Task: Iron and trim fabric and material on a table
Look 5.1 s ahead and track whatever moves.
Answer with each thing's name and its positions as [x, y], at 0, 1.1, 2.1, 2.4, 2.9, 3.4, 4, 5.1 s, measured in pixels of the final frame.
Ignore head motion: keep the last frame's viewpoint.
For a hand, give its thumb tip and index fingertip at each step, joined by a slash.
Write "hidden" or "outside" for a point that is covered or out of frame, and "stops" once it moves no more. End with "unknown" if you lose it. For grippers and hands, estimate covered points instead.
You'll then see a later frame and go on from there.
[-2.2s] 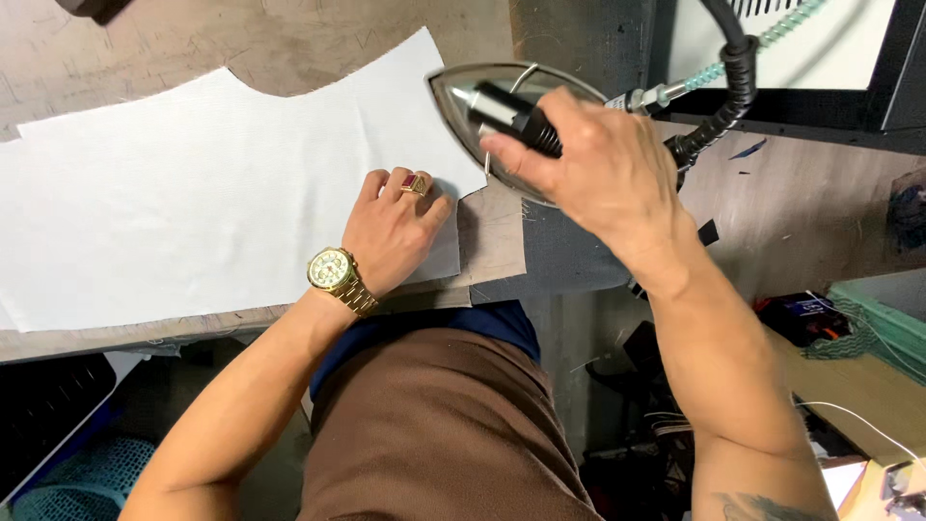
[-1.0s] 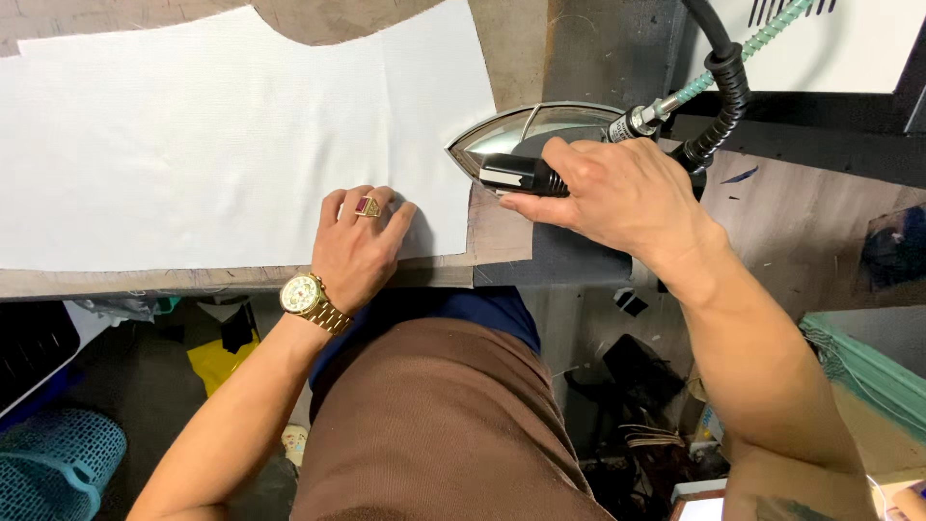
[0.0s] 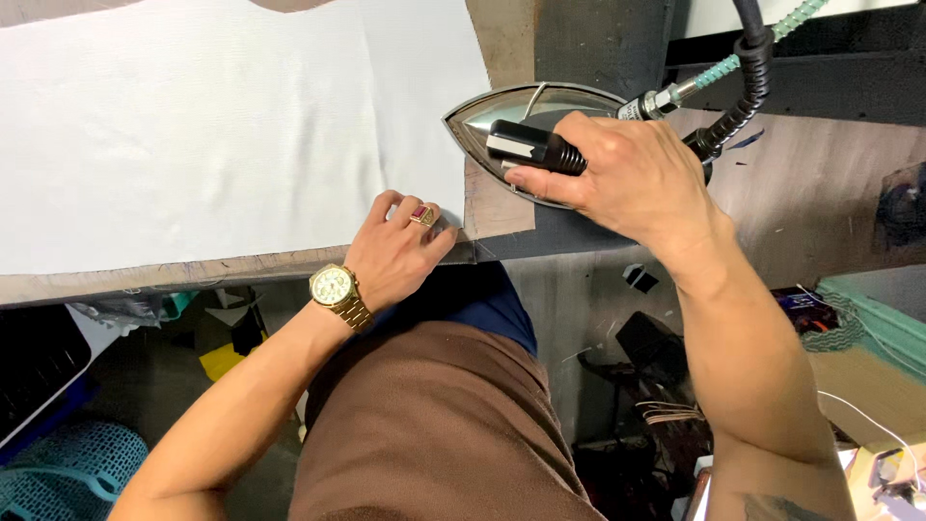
steel steam iron with black handle: [561, 142] [518, 131] [518, 194] [515, 208] [526, 233] [462, 121] [378, 106] [411, 220]
left hand: [435, 230]/[444, 231] [428, 222]/[431, 226] [389, 239]/[404, 230] [337, 220]/[352, 213] [346, 217]/[359, 213] [315, 215]/[331, 216] [232, 220]/[249, 206] [228, 215]/[246, 204]
right hand: [516, 174]/[571, 159] [463, 166]/[542, 146] [463, 266]/[524, 227] [465, 288]/[524, 246] [492, 301]/[548, 261] [409, 129]/[489, 122] [333, 140]/[407, 105] [369, 305]/[425, 259]

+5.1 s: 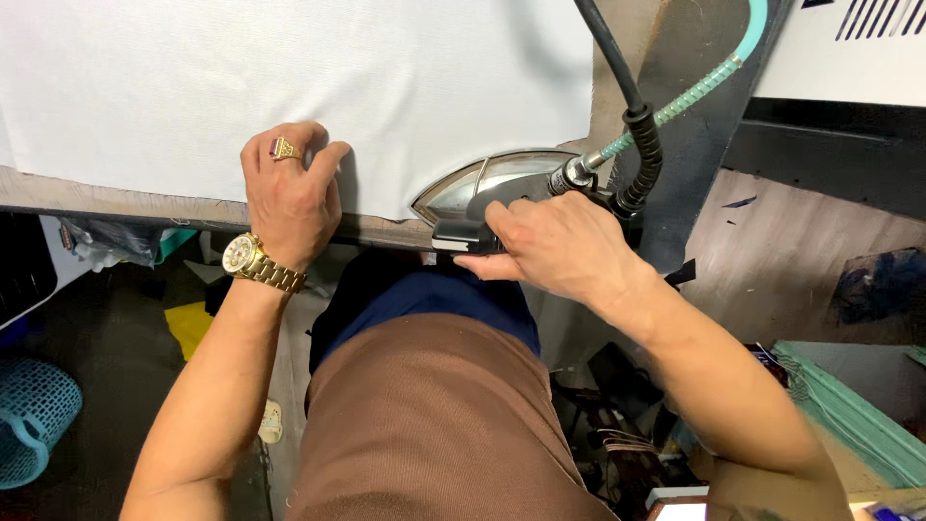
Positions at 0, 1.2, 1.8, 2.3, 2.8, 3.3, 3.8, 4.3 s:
steel steam iron with black handle: [518, 200] [474, 62] [449, 173] [461, 227] [480, 132] [334, 12] outside [342, 73]
left hand: [317, 159]/[342, 152] [342, 160]/[327, 101] [286, 148]/[263, 95] [247, 151]/[232, 104] [236, 132]/[218, 76] [226, 123]/[204, 66] [138, 127]/[93, 89] [138, 128]/[96, 94]
right hand: [460, 273]/[519, 240] [413, 67]/[494, 79] [414, 233]/[478, 203] [426, 295]/[485, 262] [450, 152]/[518, 159] [273, 33]/[366, 25] outside [316, 123]/[390, 99]

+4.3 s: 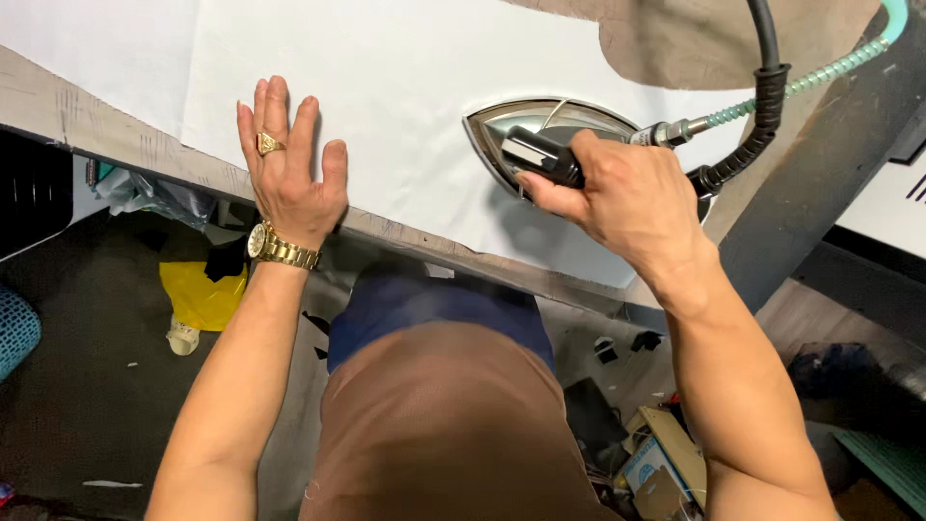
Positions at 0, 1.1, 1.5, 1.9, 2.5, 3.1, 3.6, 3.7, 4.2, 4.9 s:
steel steam iron with black handle: [567, 151] [519, 153] [451, 224] [487, 198] [346, 191] [551, 153] [606, 269] [603, 251] [557, 84] [442, 69]
left hand: [333, 138]/[314, 103] [321, 143]/[311, 117] [260, 132]/[252, 105] [243, 136]/[240, 107] [133, 134]/[123, 95] [157, 126]/[160, 88] [170, 115]/[175, 83] [169, 115]/[175, 83] [165, 110]/[167, 84] [180, 88]/[165, 51]
right hand: [526, 184]/[602, 183] [492, 148]/[565, 165] [412, 280]/[475, 252] [460, 211]/[526, 221] [311, 241]/[370, 206] [529, 182]/[594, 181] [585, 314]/[640, 311] [589, 271]/[633, 277] [534, 66]/[606, 91] [413, 61]/[494, 81]

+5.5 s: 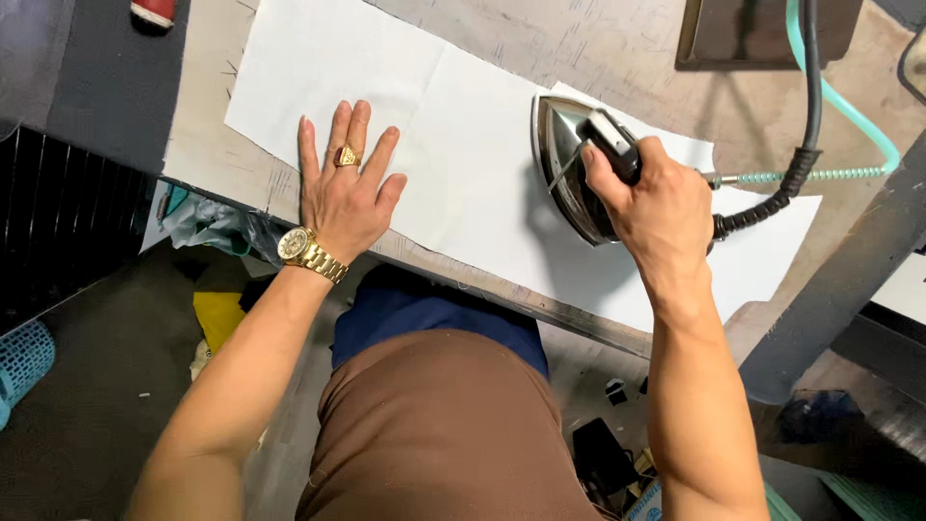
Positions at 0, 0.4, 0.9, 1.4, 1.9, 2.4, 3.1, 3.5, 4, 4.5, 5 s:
steel steam iron with black handle: [600, 171] [601, 173] [507, 217] [539, 237] [523, 96] [471, 152] [455, 169] [475, 143] [421, 36] [442, 131] [392, 135]
left hand: [406, 170]/[397, 126] [441, 150]/[446, 103] [323, 151]/[316, 119] [318, 145]/[311, 116] [326, 143]/[317, 100] [331, 155]/[330, 102] [311, 108]/[302, 58] [357, 111]/[355, 52] [214, 88]/[217, 56] [273, 120]/[259, 71] [234, 117]/[227, 72]
right hand: [587, 153]/[641, 181] [579, 170]/[643, 184] [464, 250]/[522, 239] [515, 242]/[570, 259] [511, 85]/[569, 102] [444, 177]/[501, 181] [429, 176]/[492, 199] [452, 158]/[519, 177] [384, 12]/[457, 20] [406, 124]/[476, 142] [344, 134]/[412, 139]

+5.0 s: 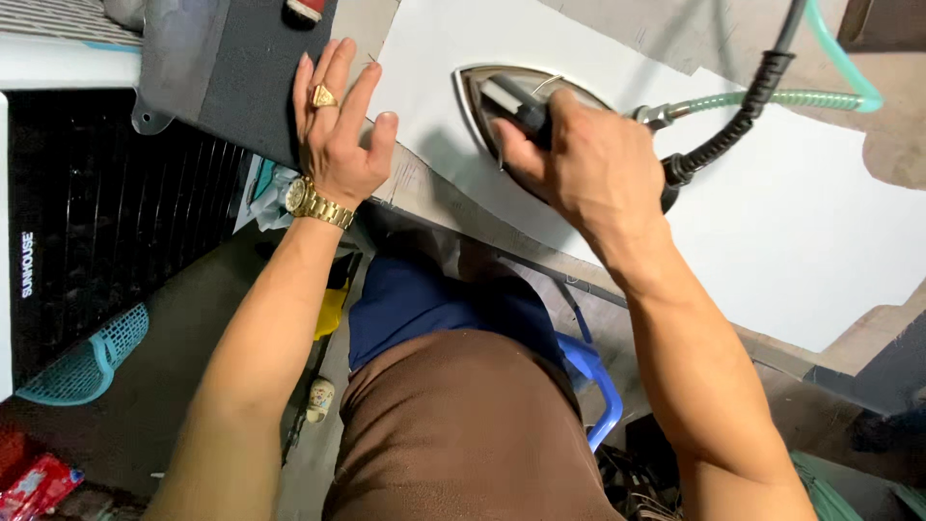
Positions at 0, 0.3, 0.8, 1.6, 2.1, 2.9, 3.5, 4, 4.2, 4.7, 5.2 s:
steel steam iron with black handle: [547, 127] [480, 154] [553, 167] [428, 142] [496, 50] [422, 45] [368, 115] [462, 100] [453, 56] outside [399, 88]
left hand: [387, 112]/[380, 66] [344, 102]/[351, 65] [336, 92]/[342, 63] [244, 38]/[248, 4] [213, 24]/outside [181, 18]/outside [138, 19]/outside [151, 20]/outside [146, 14]/outside [152, 15]/outside [158, 21]/outside
right hand: [499, 127]/[565, 130] [412, 178]/[475, 167] [518, 161]/[567, 188] [349, 160]/[403, 144] [436, 11]/[506, 33] outside/[410, 33] [271, 126]/[337, 122] [389, 134]/[434, 100] [373, 98]/[425, 46] outside [311, 128]/[366, 85]

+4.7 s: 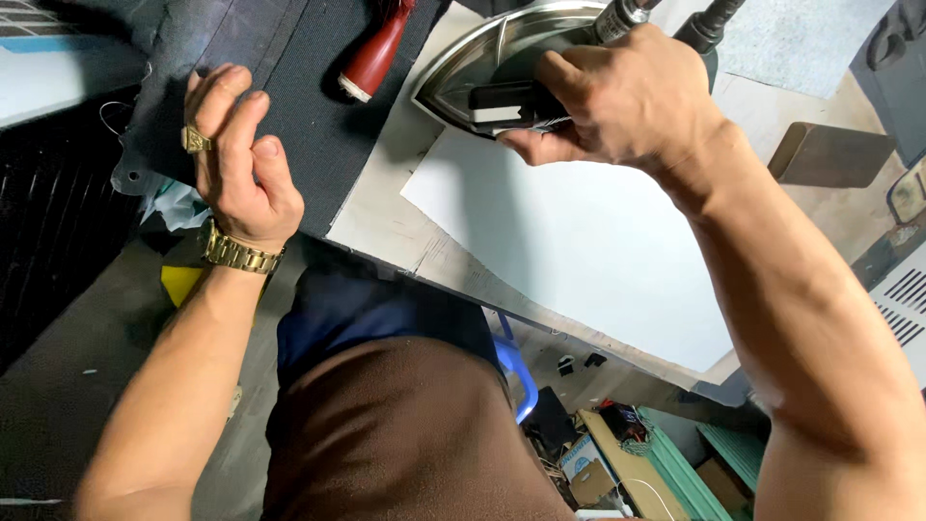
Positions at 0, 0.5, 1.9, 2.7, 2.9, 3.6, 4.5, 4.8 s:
steel steam iron with black handle: [538, 69] [453, 186] [665, 304] [698, 303] stops
white fabric panel with black reverse: [622, 232] [622, 232] [622, 232] [622, 232] [622, 232] [623, 256] [617, 248] [613, 247]
large black tailor's scissors: [897, 35] [897, 35] [897, 35] [897, 35] [897, 35] outside [530, 374] [521, 342]
left hand: [260, 145]/[261, 98] [264, 150]/[267, 100] [441, 229]/[437, 204] [468, 198]/[468, 176] [437, 214]/[430, 190] [480, 169]/[453, 118] [550, 220]/[573, 188] [537, 210]/[576, 187]
right hand: [506, 139]/[577, 93] [408, 256]/[465, 220] [670, 351]/[690, 342] outside outside outside [529, 428]/[516, 440] [516, 383]/[487, 371]

